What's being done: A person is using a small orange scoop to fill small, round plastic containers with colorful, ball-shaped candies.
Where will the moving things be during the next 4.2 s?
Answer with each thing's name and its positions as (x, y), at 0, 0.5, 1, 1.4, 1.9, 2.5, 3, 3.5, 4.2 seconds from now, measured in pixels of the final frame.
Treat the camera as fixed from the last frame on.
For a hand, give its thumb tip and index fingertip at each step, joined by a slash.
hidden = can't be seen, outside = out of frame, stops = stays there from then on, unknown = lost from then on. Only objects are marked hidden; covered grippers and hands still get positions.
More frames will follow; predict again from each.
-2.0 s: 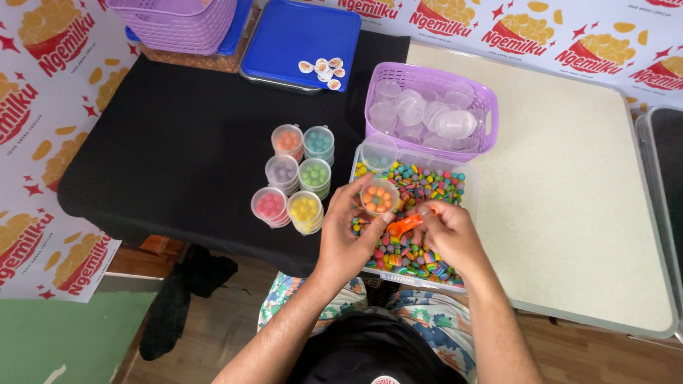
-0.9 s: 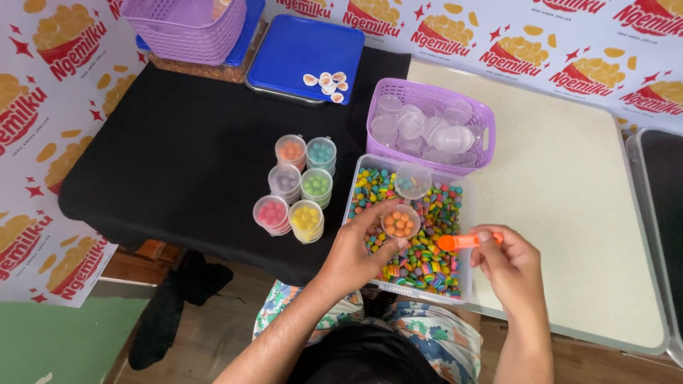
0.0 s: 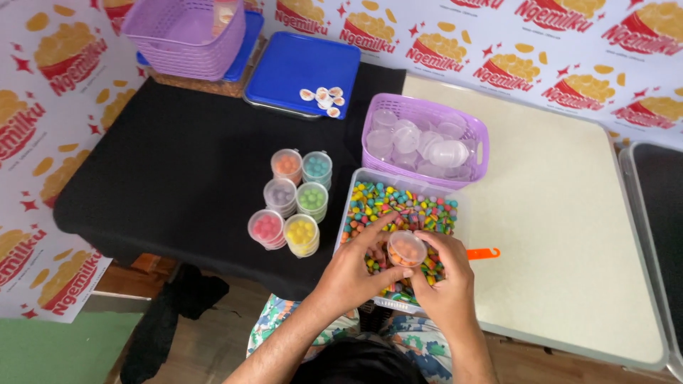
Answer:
small clear cup with hinged lid: (407, 251) (413, 258) (417, 265) (419, 263) (425, 266) (435, 250) (491, 215) (479, 207) (479, 207)
left hand: (411, 273)/(398, 211) (406, 271)/(401, 239) (406, 273)/(403, 249) (405, 276)/(404, 254) (407, 277)/(411, 257) (413, 292)/(418, 254) (412, 290)/(416, 271) (409, 288)/(414, 272) (408, 281)/(413, 267)
right hand: (411, 260)/(418, 235) (412, 266)/(417, 242) (417, 272)/(434, 258) (419, 271)/(433, 259) (420, 273)/(430, 260) (428, 281)/(438, 277) (493, 233)/(498, 232) (492, 230)/(491, 223) (445, 165)/(453, 141)

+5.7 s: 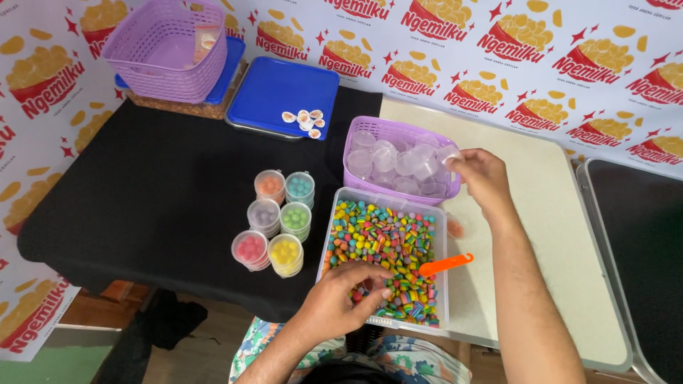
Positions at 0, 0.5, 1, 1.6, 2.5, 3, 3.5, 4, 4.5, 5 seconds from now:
small orange scoop: (446, 263) (446, 263) (446, 263) (446, 263) (363, 256) (349, 253) (352, 262) (345, 279) (368, 257) (345, 265)
small clear cup with hinged lid: (447, 159) (449, 181) (389, 311) (301, 278) (307, 285) (307, 288) (310, 290) (329, 289) (312, 285) (312, 286)
left hand: (388, 292)/(392, 276) (388, 291)/(391, 277) (396, 332)/(384, 276) (314, 296)/(294, 247) (321, 306)/(294, 275) (320, 308)/(296, 274) (321, 309)/(302, 277) (340, 308)/(325, 277) (323, 304)/(305, 273) (324, 305)/(304, 273)
right hand: (448, 162)/(455, 160) (460, 182)/(444, 179) (411, 325)/(385, 307) (483, 260)/(487, 247) (380, 256)/(365, 255) (364, 252)/(355, 249) (372, 253)/(358, 256) (372, 276)/(353, 275) (395, 256)/(381, 251) (365, 256)/(355, 257)

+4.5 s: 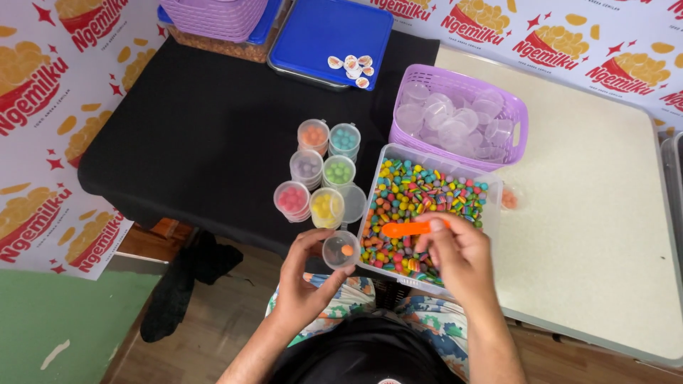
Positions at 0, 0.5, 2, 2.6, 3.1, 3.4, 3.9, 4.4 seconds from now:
small orange scoop: (409, 228) (381, 234) (413, 258) (385, 260) (392, 229) (380, 232) (380, 235) (388, 236)
small clear cup with hinged lid: (340, 250) (341, 250) (369, 260) (361, 256) (341, 244) (342, 245) stops
left hand: (350, 269)/(333, 235) (351, 270)/(332, 236) (377, 278)/(364, 242) (370, 275)/(357, 239) (352, 265)/(332, 227) (351, 265)/(333, 228) (353, 268)/(335, 230) (353, 267)/(337, 232)
right hand: (432, 226)/(416, 219) (398, 223)/(386, 223) (444, 247)/(423, 246) (416, 263)/(397, 253) (411, 224)/(398, 219) (396, 224)/(385, 221) (397, 220)/(386, 223) (408, 224)/(391, 223)

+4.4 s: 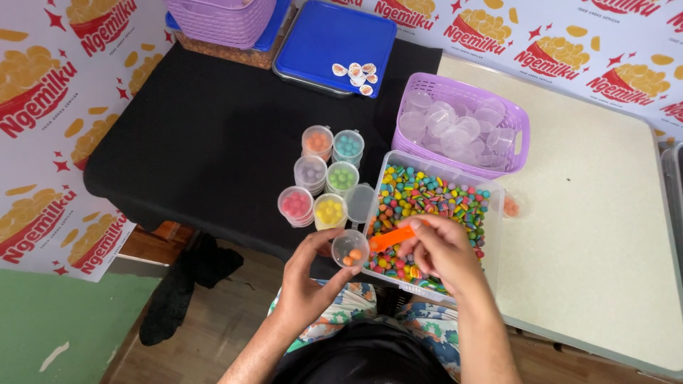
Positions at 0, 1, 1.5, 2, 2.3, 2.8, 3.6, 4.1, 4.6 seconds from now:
small orange scoop: (394, 237) (413, 233) (397, 214) (388, 216) (384, 218) (384, 220) (387, 229) (415, 234) (442, 236)
small clear cup with hinged lid: (350, 250) (356, 248) (349, 247) (349, 248) (348, 249) (349, 248) (349, 248) (360, 248) (401, 246)
left hand: (357, 269)/(343, 233) (359, 267)/(349, 232) (355, 266)/(343, 231) (357, 267)/(343, 232) (356, 268)/(342, 232) (356, 267)/(343, 231) (356, 267)/(343, 231) (367, 268)/(354, 230) (407, 267)/(405, 227)
right hand: (412, 226)/(396, 226) (440, 232)/(422, 226) (409, 215)/(399, 206) (396, 214)/(390, 207) (393, 210)/(385, 207) (393, 213)/(382, 210) (403, 220)/(388, 222) (434, 224)/(420, 222) (464, 236)/(446, 228)

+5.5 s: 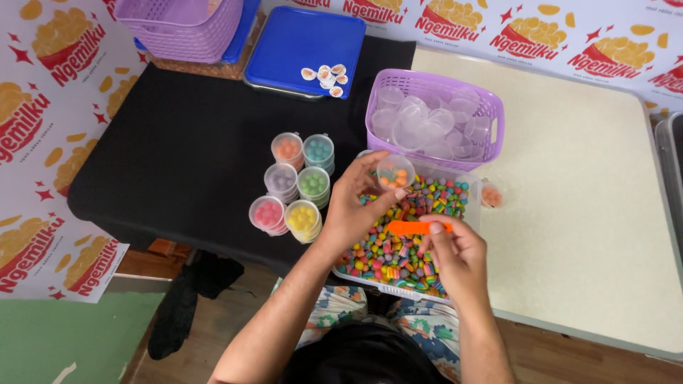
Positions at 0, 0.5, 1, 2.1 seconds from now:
small orange scoop: (413, 227) (375, 242) (378, 247) (448, 222)
small clear cup with hinged lid: (395, 174) (397, 177) (396, 180) (409, 200)
left hand: (405, 192)/(386, 151) (403, 197)/(388, 154) (403, 199)/(393, 160) (409, 221)/(411, 185)
right hand: (433, 226)/(420, 219) (397, 236)/(375, 233) (394, 237)/(379, 240) (477, 224)/(464, 218)

